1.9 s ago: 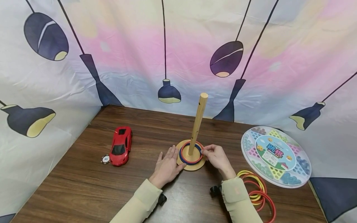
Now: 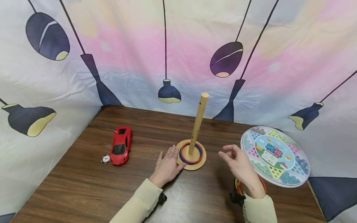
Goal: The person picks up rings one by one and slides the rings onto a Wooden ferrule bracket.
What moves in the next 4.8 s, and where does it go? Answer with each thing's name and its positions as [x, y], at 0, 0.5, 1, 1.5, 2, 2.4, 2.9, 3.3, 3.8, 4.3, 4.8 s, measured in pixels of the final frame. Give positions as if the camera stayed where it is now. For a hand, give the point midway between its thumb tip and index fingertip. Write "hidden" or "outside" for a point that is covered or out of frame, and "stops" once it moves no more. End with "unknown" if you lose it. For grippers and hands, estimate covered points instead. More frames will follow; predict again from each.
red plastic ring: [260, 206] [260, 206] [260, 206] [259, 208] [259, 210] [259, 210] [259, 210] [255, 205] [249, 193] [242, 177] [237, 162]
right hand: [217, 151] [243, 168] [255, 189] [253, 194] [255, 198] [255, 198] [255, 197] [255, 194] [253, 184] [250, 172] [246, 160]

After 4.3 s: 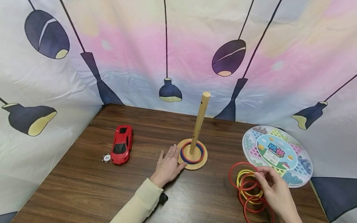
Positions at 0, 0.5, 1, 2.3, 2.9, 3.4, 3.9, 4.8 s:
red plastic ring: [244, 177] [239, 162] [234, 145] [210, 105] [205, 111] [199, 121] [196, 138] [195, 150]
right hand: [251, 172] [249, 160] [245, 148] [222, 109] [215, 114] [208, 121] [203, 137] [201, 149]

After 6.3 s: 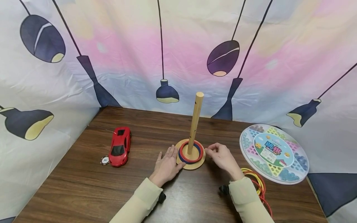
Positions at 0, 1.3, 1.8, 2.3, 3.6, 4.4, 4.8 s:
red plastic ring: hidden [250, 194] [250, 194] [250, 194] [245, 183] [240, 160] [236, 149]
right hand: [203, 150] [251, 181] [250, 186] [253, 187] [252, 180] [248, 160] [245, 149]

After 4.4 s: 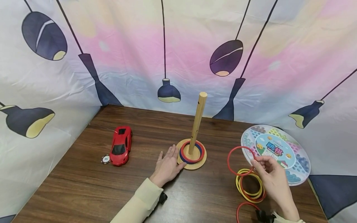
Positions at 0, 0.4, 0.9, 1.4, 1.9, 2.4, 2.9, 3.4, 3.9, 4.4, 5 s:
red plastic ring: [242, 161] [238, 149] [230, 138] [220, 122] [211, 107] [203, 107] [196, 124] [195, 144] [194, 149] stops
right hand: [250, 160] [247, 150] [240, 139] [231, 123] [224, 109] [214, 108] [204, 122] [202, 140] [201, 146] [200, 147] [199, 148]

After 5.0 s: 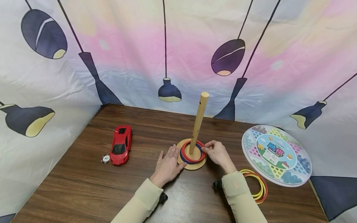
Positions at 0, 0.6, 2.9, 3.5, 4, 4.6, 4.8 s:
red plastic ring: [254, 188] [254, 188] [251, 187] [254, 182] [251, 174] [244, 155] [237, 145]
right hand: [200, 148] [208, 146] [259, 197] [260, 191] [259, 182] [250, 163] [245, 153]

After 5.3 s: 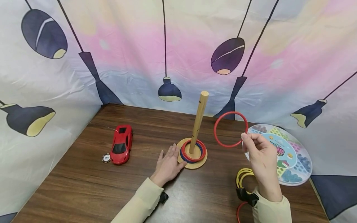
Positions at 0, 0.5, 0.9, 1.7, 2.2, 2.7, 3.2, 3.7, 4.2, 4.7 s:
red plastic ring: [231, 129] [223, 117] [217, 110] [212, 103] [206, 104] [202, 112] [197, 130] [196, 138] [197, 144] [196, 149]
right hand: [239, 138] [232, 126] [228, 119] [220, 112] [216, 112] [210, 118] [204, 133] [202, 140] [204, 147] [203, 151]

